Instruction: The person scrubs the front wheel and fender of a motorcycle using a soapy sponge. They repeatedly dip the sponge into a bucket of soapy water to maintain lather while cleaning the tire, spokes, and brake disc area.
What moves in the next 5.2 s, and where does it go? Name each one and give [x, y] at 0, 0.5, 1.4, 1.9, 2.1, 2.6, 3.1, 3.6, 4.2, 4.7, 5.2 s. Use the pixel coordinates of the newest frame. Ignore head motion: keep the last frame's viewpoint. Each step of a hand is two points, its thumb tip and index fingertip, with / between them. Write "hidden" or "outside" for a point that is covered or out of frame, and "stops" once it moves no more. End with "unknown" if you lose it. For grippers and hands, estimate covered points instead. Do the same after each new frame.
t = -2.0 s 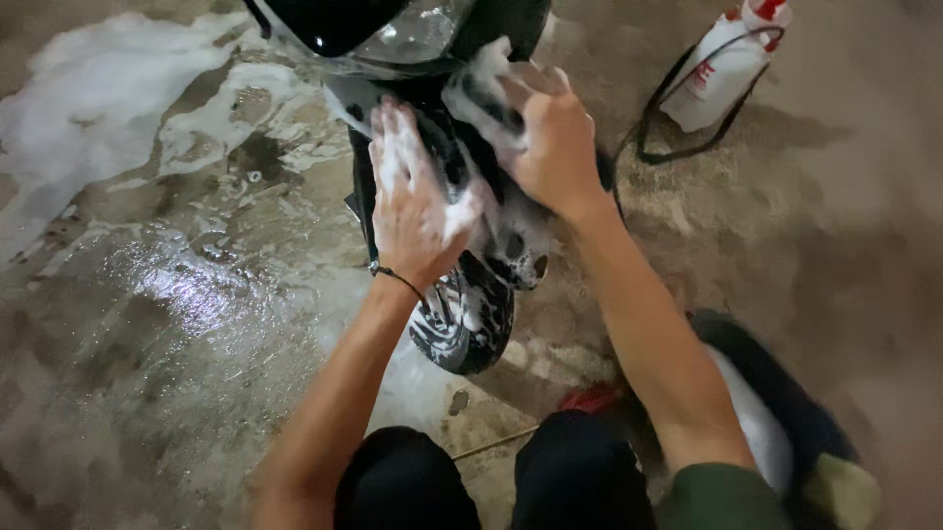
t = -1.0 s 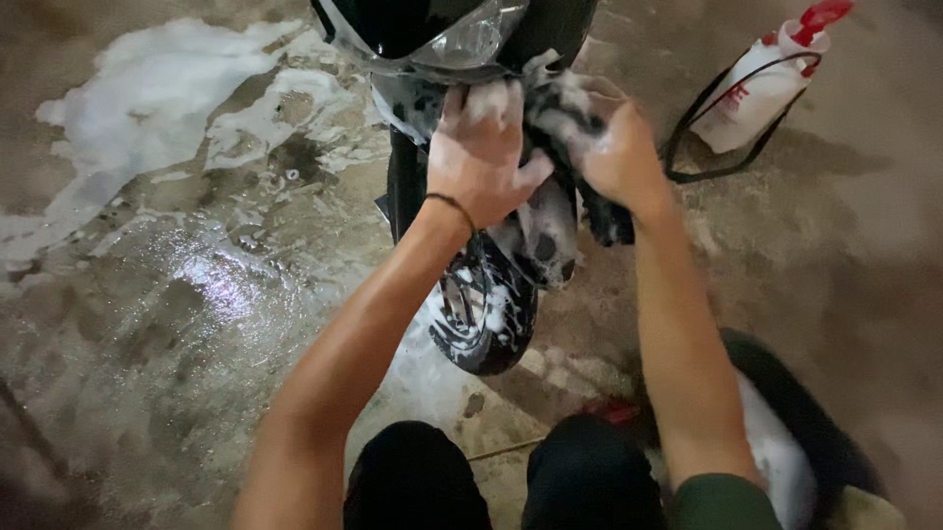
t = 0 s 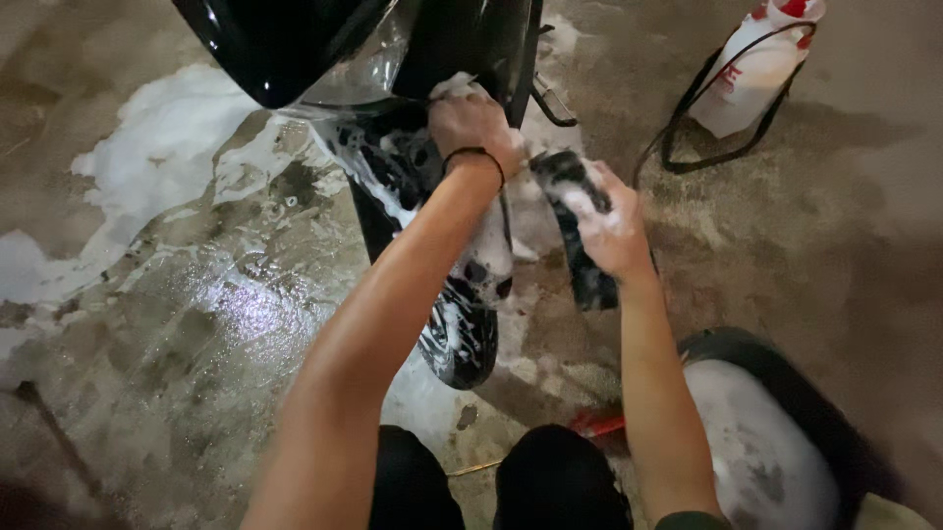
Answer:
dark soapy sponge: [575, 206] [584, 214] [558, 231] [460, 166] [431, 165] [448, 161] [460, 150] [472, 198] [363, 173] [380, 182] [382, 160]
left hand: [517, 130]/[476, 106] [521, 192]/[495, 124] [475, 236]/[462, 166] [365, 161]/[343, 125] [357, 184]/[348, 148] [448, 228]/[400, 148] [457, 173]/[436, 124] [460, 233]/[430, 185] [391, 188]/[350, 161] [410, 188]/[398, 165] [400, 164]/[384, 149]
right hand: [575, 196]/[574, 167] [579, 207]/[574, 179] [562, 226]/[556, 192] [453, 208]/[447, 164] [419, 216]/[410, 175] [443, 230]/[412, 173] [463, 185]/[468, 144] [476, 230]/[466, 181] [442, 230]/[414, 167] [446, 222]/[416, 159] [445, 219]/[418, 156]

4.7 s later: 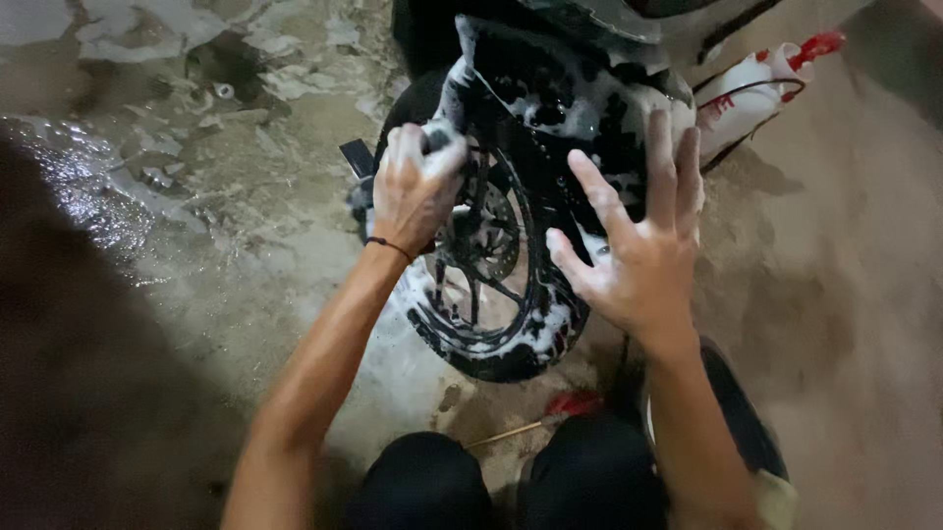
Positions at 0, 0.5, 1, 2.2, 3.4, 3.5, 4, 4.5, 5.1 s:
dark soapy sponge: [427, 147] [441, 123] [433, 72] [442, 80] [461, 128] [464, 128] [456, 96] [442, 106] [425, 168]
left hand: [459, 164]/[462, 135] [459, 133]/[455, 112] [461, 58]/[458, 6] [471, 112]/[435, 56] [458, 79]/[463, 66] [456, 87]/[465, 69] [433, 112]/[440, 69] [415, 128]/[425, 104] [386, 210]/[399, 196]
right hand: [554, 232]/[571, 157] [553, 227]/[571, 153] [551, 225]/[570, 151] [551, 235]/[567, 163] [483, 137]/[499, 112] [484, 119]/[484, 114] [456, 131]/[474, 101] [445, 156]/[462, 116] [425, 187]/[432, 161]

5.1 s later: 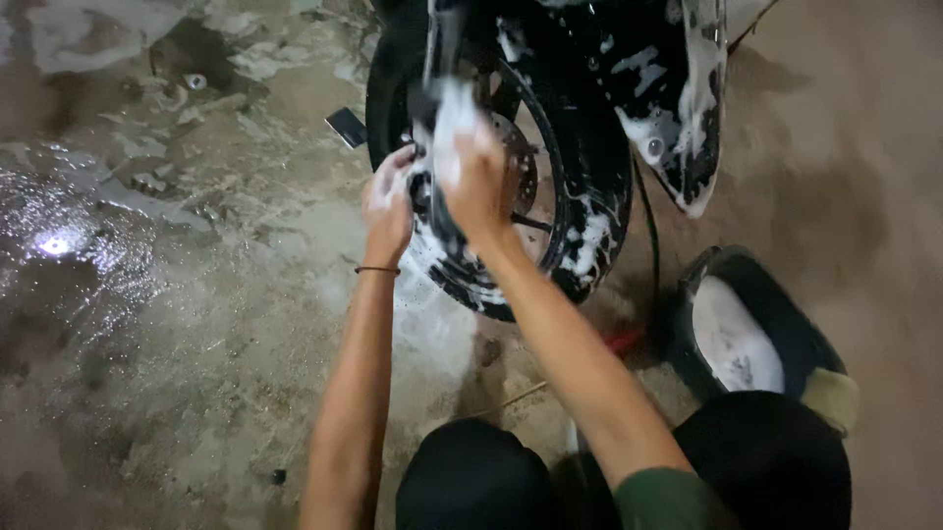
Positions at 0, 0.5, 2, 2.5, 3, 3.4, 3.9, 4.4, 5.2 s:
dark soapy sponge: [439, 115] [435, 129] [481, 150] [507, 223] [481, 293] [424, 264] [417, 247] [406, 239] [435, 272]
black motorcycle front wheel: [498, 155] [498, 155] [498, 155] [498, 155] [512, 177] [505, 170] [498, 171] [494, 166] [488, 156]
left hand: [403, 168]/[413, 152] [397, 163]/[411, 145] [479, 157]/[467, 133] [507, 246]/[504, 234] [496, 302]/[487, 268] [427, 261]/[413, 241] [413, 222]/[397, 199] [410, 216]/[402, 212] [424, 267]/[424, 262]
right hand: [446, 134]/[449, 104] [440, 145]/[444, 126] [537, 243]/[544, 177] [563, 284]/[598, 232] [548, 273]/[523, 237] [494, 251]/[472, 213] [468, 247]/[450, 212] [466, 240]/[447, 207] [500, 215]/[478, 190]

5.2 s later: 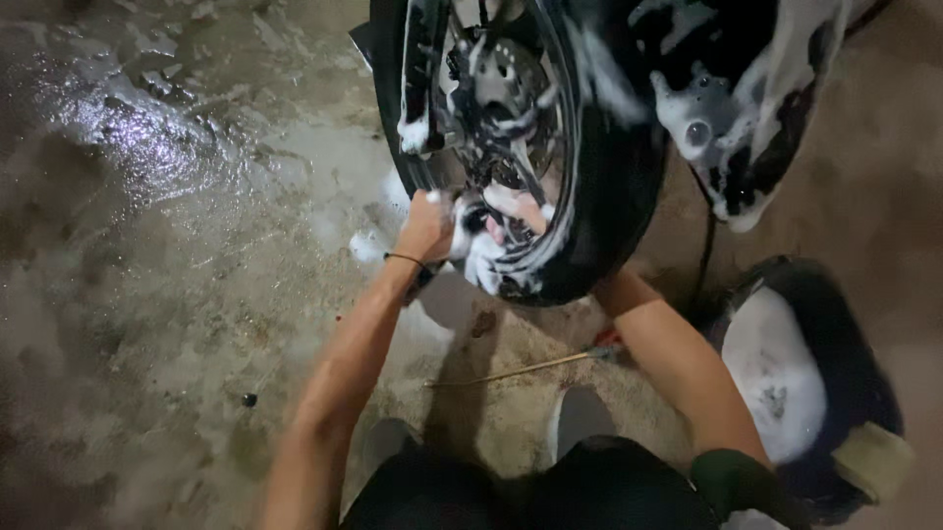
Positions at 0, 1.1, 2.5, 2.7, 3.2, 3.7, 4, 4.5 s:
dark soapy sponge: [461, 228] [462, 224] [481, 222] [461, 202] [473, 194] [477, 205] [470, 235] [494, 255]
left hand: [450, 221]/[451, 216] [451, 176]/[452, 175] [478, 230]/[446, 193] [474, 213]/[458, 179] [490, 213]/[484, 184] [492, 221]/[488, 188] [482, 240]/[473, 216] [505, 262]/[500, 238]
right hand: [529, 186]/[512, 149] [523, 204]/[505, 170] [591, 240]/[571, 225] [589, 237]/[568, 223] [590, 233]/[567, 221] [591, 239]/[568, 228] [593, 236]/[568, 226] [598, 231]/[580, 215]

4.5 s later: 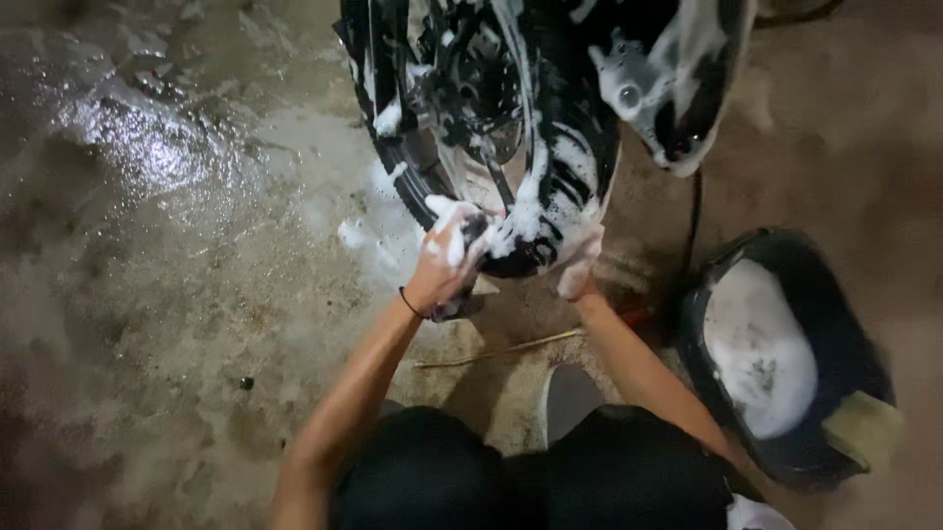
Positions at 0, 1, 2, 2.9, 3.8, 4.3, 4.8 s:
dark soapy sponge: [469, 236] [427, 207] [409, 205] [421, 201] [417, 181] [419, 179] [433, 224]
black motorcycle front wheel: [486, 100] [468, 95] [486, 100] [501, 91] [501, 88] stops
left hand: [480, 242]/[474, 219] [446, 215]/[441, 199] [424, 210]/[426, 192] [439, 214]/[440, 199] [429, 191]/[432, 185] [430, 188]/[431, 182] [441, 222]/[445, 203]
right hand: [571, 209]/[555, 196] [499, 234]/[518, 219] [479, 257]/[476, 235] [474, 232]/[475, 202] [476, 237]/[475, 218] stops

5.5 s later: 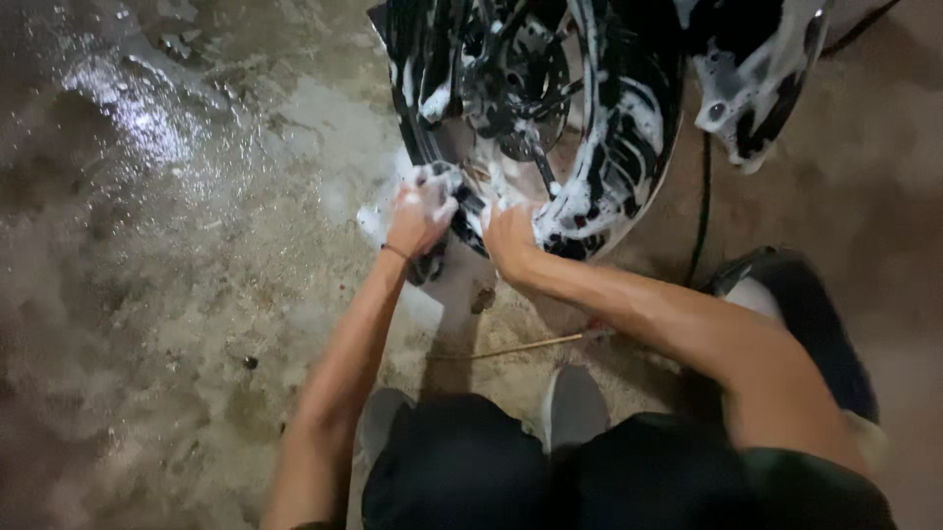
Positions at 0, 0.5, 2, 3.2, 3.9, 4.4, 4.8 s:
dark soapy sponge: [438, 188] [439, 201] [453, 188] [442, 194] [446, 208] [458, 189] [448, 209]
black motorcycle front wheel: [532, 85] [528, 98] [527, 106] [529, 105] [531, 100] [529, 104] [523, 103]
left hand: [446, 203]/[446, 181] [447, 207]/[452, 184] [460, 197]/[463, 182] [450, 206]/[449, 192] [453, 215]/[454, 195] [471, 206]/[472, 185] [454, 210]/[458, 197]
right hand: [497, 237]/[492, 213] [541, 250]/[538, 241] [480, 251]/[466, 217] [481, 260]/[470, 219] [484, 250]/[470, 217] [476, 250]/[468, 227] [475, 250]/[463, 217]

